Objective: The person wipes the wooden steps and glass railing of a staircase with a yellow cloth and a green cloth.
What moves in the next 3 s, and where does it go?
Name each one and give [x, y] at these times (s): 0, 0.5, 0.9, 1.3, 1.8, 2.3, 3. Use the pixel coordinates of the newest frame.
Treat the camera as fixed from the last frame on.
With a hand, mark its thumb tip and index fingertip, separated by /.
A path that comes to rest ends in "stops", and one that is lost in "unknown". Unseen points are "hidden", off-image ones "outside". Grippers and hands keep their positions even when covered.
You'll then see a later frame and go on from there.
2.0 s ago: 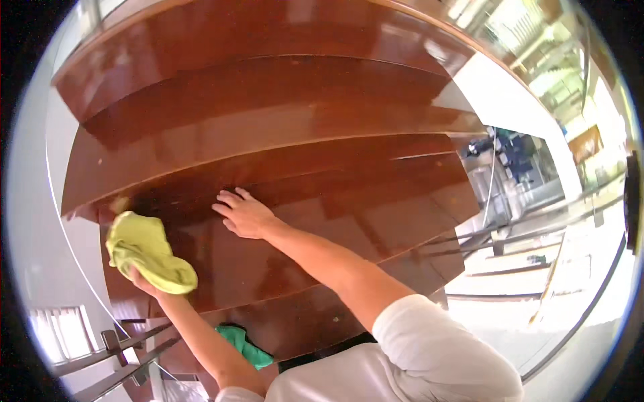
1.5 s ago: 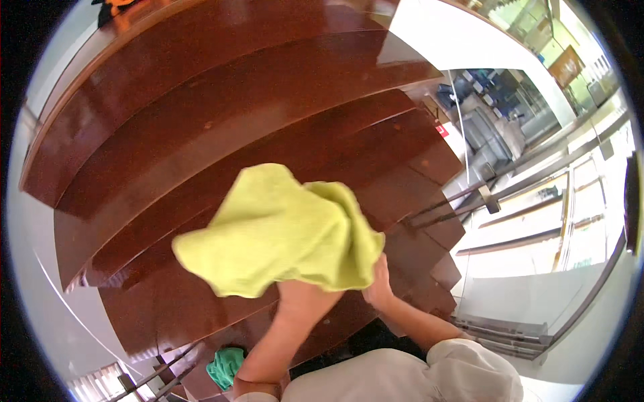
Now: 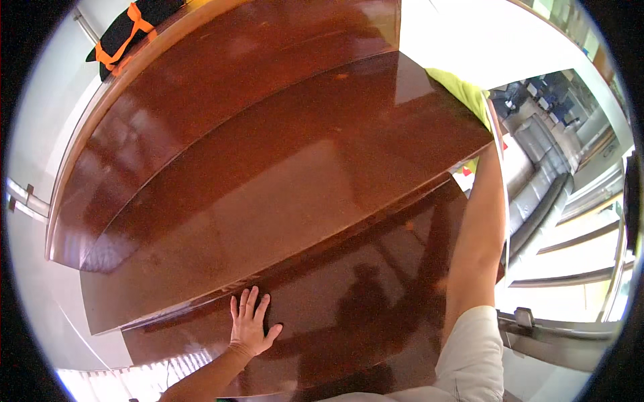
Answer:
yellow cloth: [465, 94] [486, 150] [477, 166] [464, 196] [497, 234] [434, 327] [470, 79]
left hand: [281, 326]/[265, 296] [279, 326]/[265, 296] [279, 321]/[266, 291] [280, 321]/[266, 292] [296, 314]/[281, 286] [294, 314]/[280, 285] [290, 319]/[276, 292]
right hand: [490, 104]/[478, 97] [506, 133]/[491, 121] [474, 149]/[464, 146] [463, 191]/[462, 194] [507, 235]/[510, 237] [448, 297]/[438, 302] [442, 55]/[440, 57]

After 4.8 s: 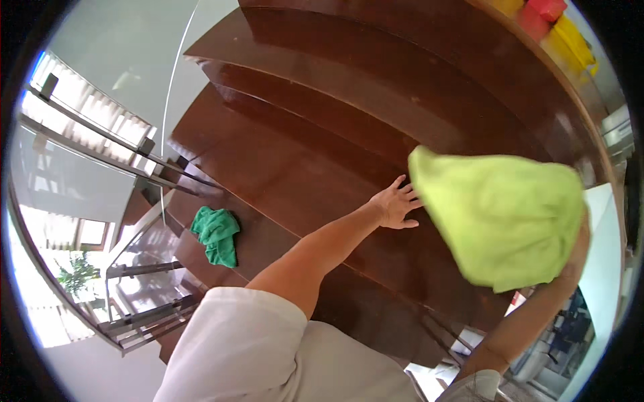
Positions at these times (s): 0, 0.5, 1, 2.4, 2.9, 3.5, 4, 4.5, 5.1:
yellow cloth: [503, 216] [417, 223] [386, 230] [315, 201] [488, 300] [447, 272] [434, 258] [428, 260] [420, 261]
left hand: [421, 221]/[432, 199] [265, 172]/[260, 158] [248, 230]/[239, 218] [244, 225]/[235, 213] [242, 227]/[232, 212] [256, 229]/[245, 216] [258, 225]/[247, 212] unknown
right hand: [564, 215]/[565, 203] [420, 258]/[415, 237] [381, 222]/[396, 203] [308, 234]/[312, 212] [502, 308]/[508, 303] [444, 269]/[463, 256] [421, 256]/[438, 237] unknown

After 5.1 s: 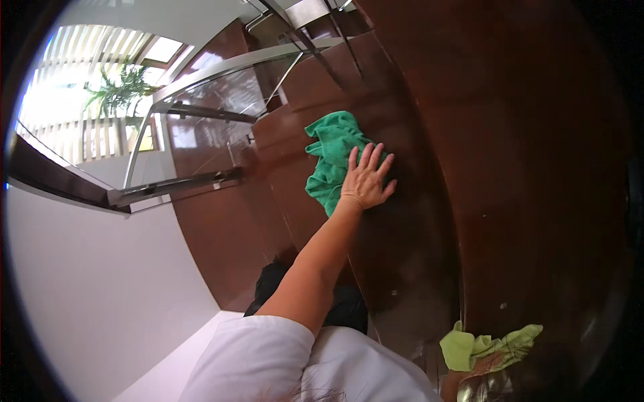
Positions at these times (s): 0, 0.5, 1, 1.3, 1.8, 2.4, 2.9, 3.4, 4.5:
yellow cloth: [488, 347] [488, 269] [501, 269] [502, 268] [514, 267] [375, 328] [329, 332] [310, 344] [173, 303]
green cloth: [336, 158] [336, 158] [246, 207] [214, 239] [206, 257] [199, 239] [150, 220] [150, 178] hidden
left hand: [394, 182]/[391, 155] [398, 178]/[398, 154] [240, 212]/[235, 203] [212, 243]/[205, 226] [194, 258]/[193, 258] [174, 235]/[185, 234] [122, 223]/[125, 215] [118, 170]/[127, 168] [177, 283]/[179, 275]
right hand: [478, 345]/[501, 347] [504, 269]/[524, 267] [524, 267]/[542, 265] [525, 267]/[542, 265] [540, 273]/[555, 270] [402, 347]/[400, 342] [344, 343]/[346, 340] [319, 354]/[320, 351] [169, 332]/[165, 325]

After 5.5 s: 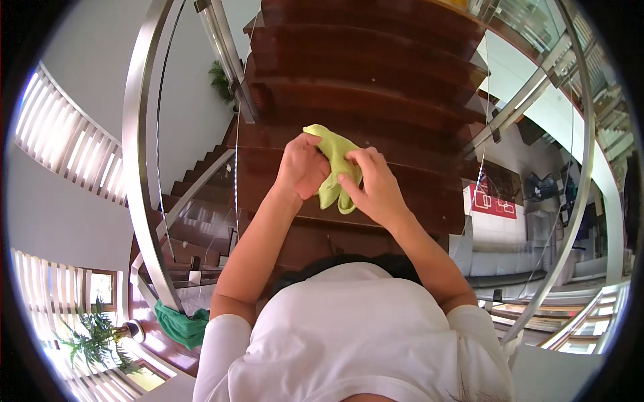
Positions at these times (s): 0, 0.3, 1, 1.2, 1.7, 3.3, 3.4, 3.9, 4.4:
yellow cloth: [335, 166] [346, 166] [334, 204] [340, 177] [347, 173] [328, 97] [327, 95] [334, 93] [421, 107]
left hand: [320, 139]/[334, 134] [348, 167]/[339, 143] [303, 196]/[289, 186] [301, 180]/[282, 158] [321, 159]/[340, 153] [302, 82]/[301, 76] [306, 87]/[304, 76] [322, 87]/[331, 71] [416, 100]/[423, 90]
right hand: [350, 172]/[354, 157] [363, 150]/[358, 148] [373, 187]/[365, 187] [404, 173]/[401, 169] [409, 172]/[391, 163] [370, 87]/[362, 85] [363, 89]/[362, 85] [338, 87]/[337, 74] [427, 111]/[429, 92]

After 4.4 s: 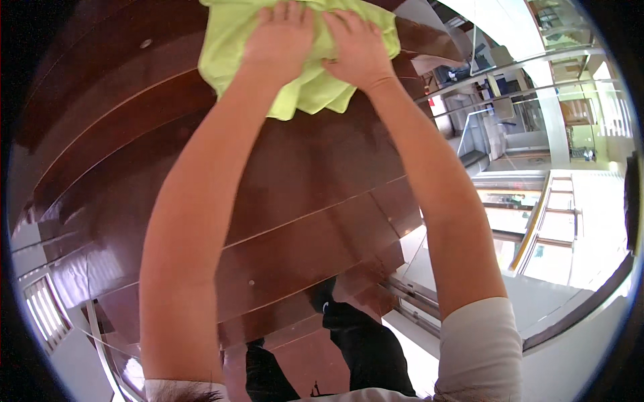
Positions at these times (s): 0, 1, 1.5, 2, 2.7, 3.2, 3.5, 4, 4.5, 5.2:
yellow cloth: [307, 55] [270, 36] [77, 161] [58, 187] [77, 167] [53, 218] [63, 206] [173, 151] [115, 168] [181, 127]
left hand: [289, 43]/[302, 10] [271, 43]/[266, 16] [45, 169]/[35, 153] unknown
right hand: [324, 57]/[322, 13] [298, 50]/[290, 7] [60, 165]/[43, 133] unknown

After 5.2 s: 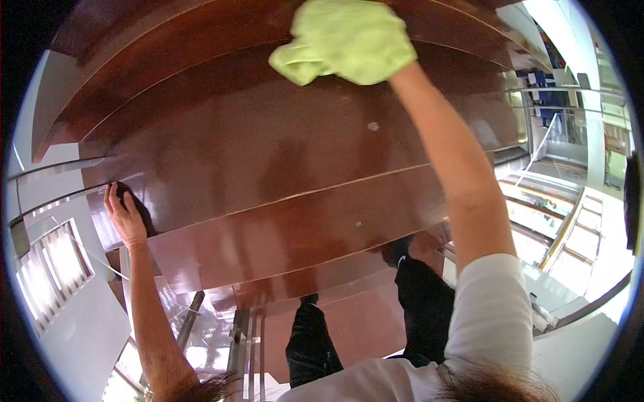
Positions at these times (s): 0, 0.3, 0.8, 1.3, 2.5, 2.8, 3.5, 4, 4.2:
yellow cloth: [344, 42] [450, 56] [296, 54] [369, 52] [482, 70] [321, 45] [134, 389] [161, 206] [152, 201]
left hand: [124, 192]/[113, 182] [130, 184]/[112, 178] [195, 135]/[170, 136] [184, 145]/[161, 145] [189, 152]/[165, 151] [198, 144]/[172, 145] [220, 291]/[173, 277] [170, 264]/[152, 260] [185, 255]/[170, 245]
right hand: [338, 51]/[336, 29] [434, 67]/[441, 50] [270, 52]/[273, 26] [376, 20]/[387, 24] [476, 44]/[477, 44] [306, 12]/[297, 9] outside/[113, 386] [152, 204]/[148, 180] [157, 232]/[135, 209]

